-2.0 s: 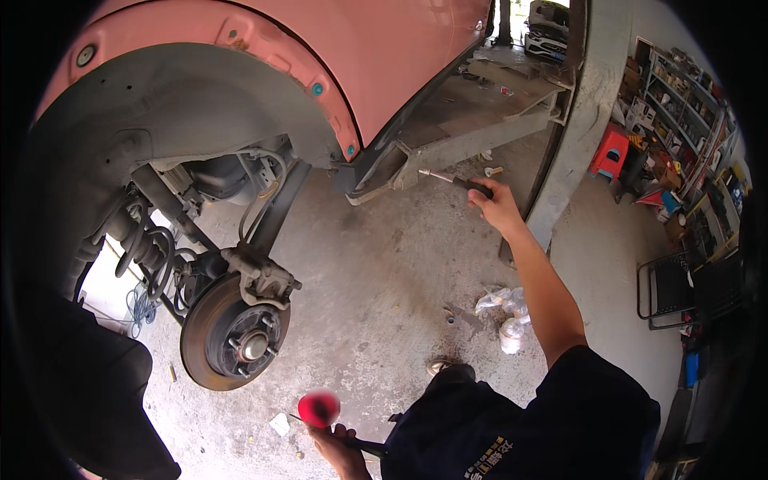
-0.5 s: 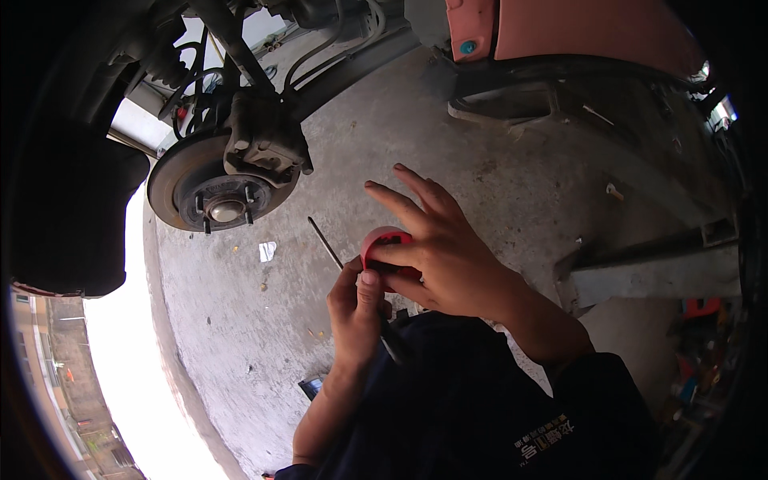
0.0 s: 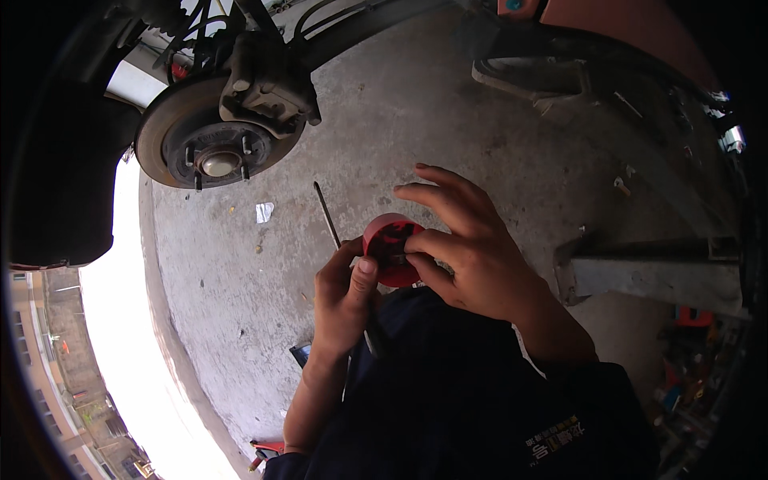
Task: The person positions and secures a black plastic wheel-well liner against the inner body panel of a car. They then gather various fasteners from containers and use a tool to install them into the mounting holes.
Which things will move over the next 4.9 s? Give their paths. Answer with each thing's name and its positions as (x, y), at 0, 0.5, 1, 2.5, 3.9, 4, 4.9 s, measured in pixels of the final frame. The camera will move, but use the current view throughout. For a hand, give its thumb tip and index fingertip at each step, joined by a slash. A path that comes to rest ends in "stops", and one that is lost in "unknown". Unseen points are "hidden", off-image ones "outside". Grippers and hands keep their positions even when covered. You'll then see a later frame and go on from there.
long screwdriver with black handle: (348, 271) (346, 273) (353, 269) (366, 281) (364, 273) (362, 274) (363, 280)
left hand: (369, 254)/(384, 245) (367, 258)/(377, 248) (385, 249)/(387, 243) (401, 260)/(391, 254) (399, 257)/(387, 250) (396, 254)/(389, 248) (381, 254)/(391, 264)
right hand: (419, 261)/(425, 256) (495, 213)/(483, 166) (402, 246)/(406, 228) (415, 262)/(419, 256) (418, 255)/(417, 244) (414, 254)/(415, 242) (407, 256)/(397, 242)

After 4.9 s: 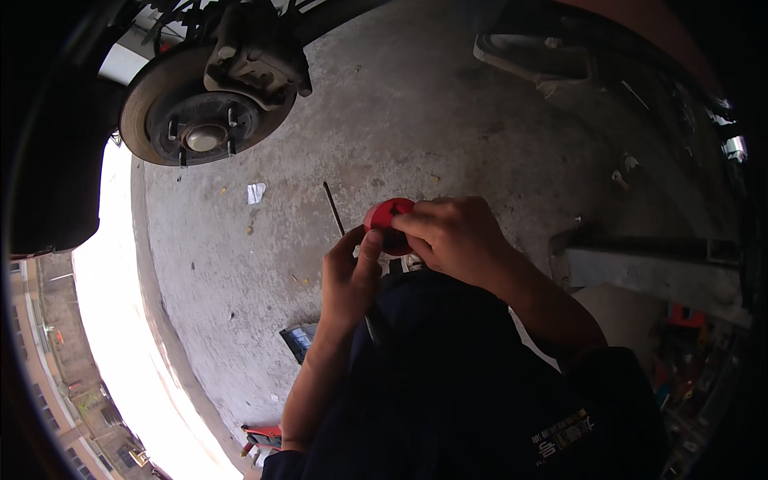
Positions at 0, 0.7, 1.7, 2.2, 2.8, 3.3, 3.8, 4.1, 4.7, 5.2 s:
small red plastic cup: (391, 226) (396, 248) (412, 269) (399, 270) (387, 270) (389, 269) (384, 270) (391, 278) (400, 287) (408, 281)
long screwdriver with black handle: (352, 260) (350, 261) (362, 265) (358, 275) (356, 282) (359, 279) (351, 278) (347, 281) (364, 282) (378, 282)
left hand: (371, 233)/(382, 244) (386, 245)/(383, 256) (398, 269)/(392, 265) (390, 266)/(387, 265) (385, 266)/(383, 268) (393, 265)/(382, 269) (387, 270)/(372, 269) (372, 269)/(373, 277) (401, 282)/(389, 280) (412, 283)/(400, 289)
right hand: (399, 235)/(389, 220) (400, 257)/(401, 252) (426, 272)/(429, 266) (420, 285)/(425, 283) (399, 294)/(403, 282) (398, 290)/(389, 276) (389, 291)/(391, 283) (420, 275)/(416, 274) (424, 299)/(427, 298) (425, 290)/(428, 289)

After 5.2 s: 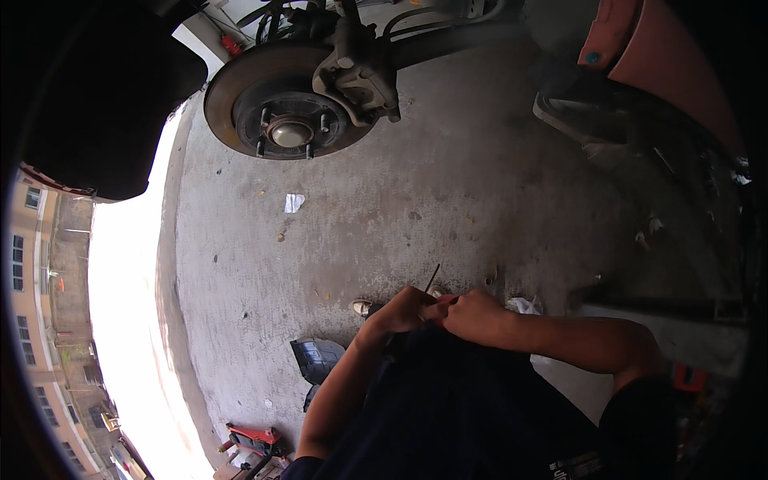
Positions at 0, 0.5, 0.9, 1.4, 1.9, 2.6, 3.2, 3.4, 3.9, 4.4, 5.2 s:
small red plastic cup: (445, 308) (448, 306) (435, 308) hidden hidden hidden hidden hidden hidden hidden (697, 244)
long screwdriver with black handle: (418, 305) (428, 304) (419, 304) hidden hidden (409, 303) (413, 299) (414, 300) (414, 300) (415, 310) (660, 216)
left hand: (450, 310)/(435, 315) (451, 313)/(438, 320) (436, 318)/(426, 324) (432, 323)/(421, 328) (421, 320)/(410, 326) (424, 315)/(410, 322) (427, 311)/(413, 320) (428, 311)/(412, 320) (424, 313)/(415, 320) (430, 323)/(415, 329) (685, 229)/(670, 224)
right hand: (459, 319)/(461, 319) (465, 321)/(468, 315) (441, 331)/(448, 330) (437, 338)/(443, 335) (417, 337)/(428, 331) (417, 321)/(428, 324) (423, 320)/(431, 320) (424, 321)/(433, 320) (421, 324)/(431, 322) (432, 341)/(437, 339) (672, 311)/(666, 313)

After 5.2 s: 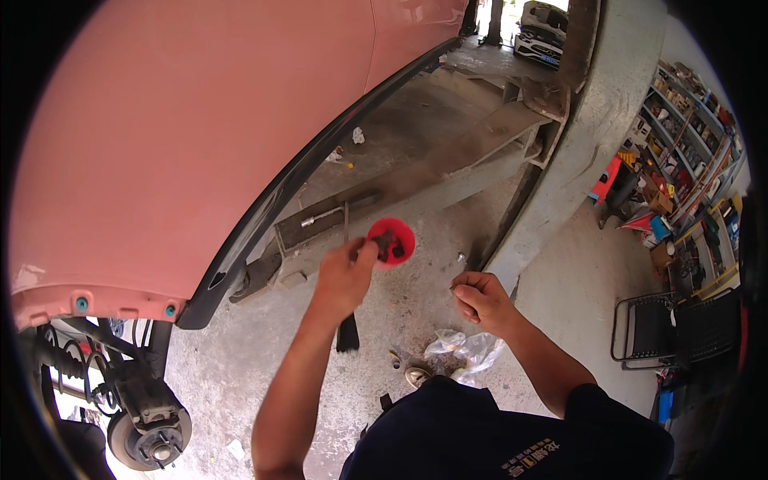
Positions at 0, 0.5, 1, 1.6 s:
small red plastic cup: (390, 242) (406, 171) (402, 170) hidden
long screwdriver with black handle: (347, 271) (371, 182) (373, 336) outside
handful of small dark fasteners: (454, 288) (485, 246) (395, 302) hidden
left hand: (373, 245)/(371, 250) (394, 162)/(381, 178) (358, 309)/(380, 305) outside
right hand: (455, 290)/(452, 297) (483, 237)/(480, 243) (399, 304)/(398, 305) outside

